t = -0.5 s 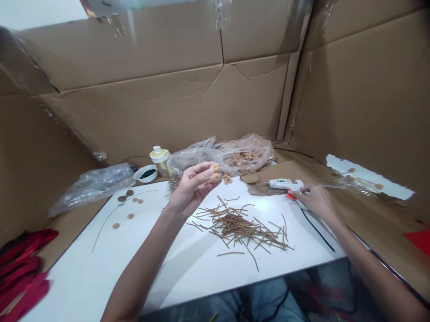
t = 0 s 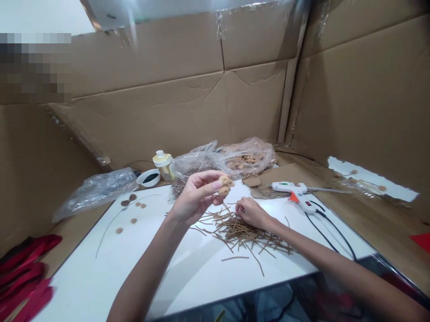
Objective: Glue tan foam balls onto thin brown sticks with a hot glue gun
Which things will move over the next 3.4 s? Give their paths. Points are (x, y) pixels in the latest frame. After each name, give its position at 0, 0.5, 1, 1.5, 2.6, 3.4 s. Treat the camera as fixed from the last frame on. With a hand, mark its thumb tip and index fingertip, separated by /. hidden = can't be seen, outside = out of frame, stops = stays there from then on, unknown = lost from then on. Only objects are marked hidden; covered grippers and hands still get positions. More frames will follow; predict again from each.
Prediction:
cluster of tan foam balls: (225, 185) (218, 183) (217, 182) (212, 179) (217, 192) (219, 195)
thin brown stick: hidden (235, 205) (224, 205) (228, 187) hidden hidden
left hand: (224, 185)/(226, 178) (217, 182)/(220, 176) (218, 180)/(220, 175) (213, 178)/(215, 173) (221, 191)/(225, 185) (222, 194)/(224, 187)
right hand: (234, 212)/(237, 212) (234, 209)/(239, 211) (226, 206)/(227, 205) (226, 191)/(225, 195) (238, 188)/(228, 196) (239, 193)/(227, 198)

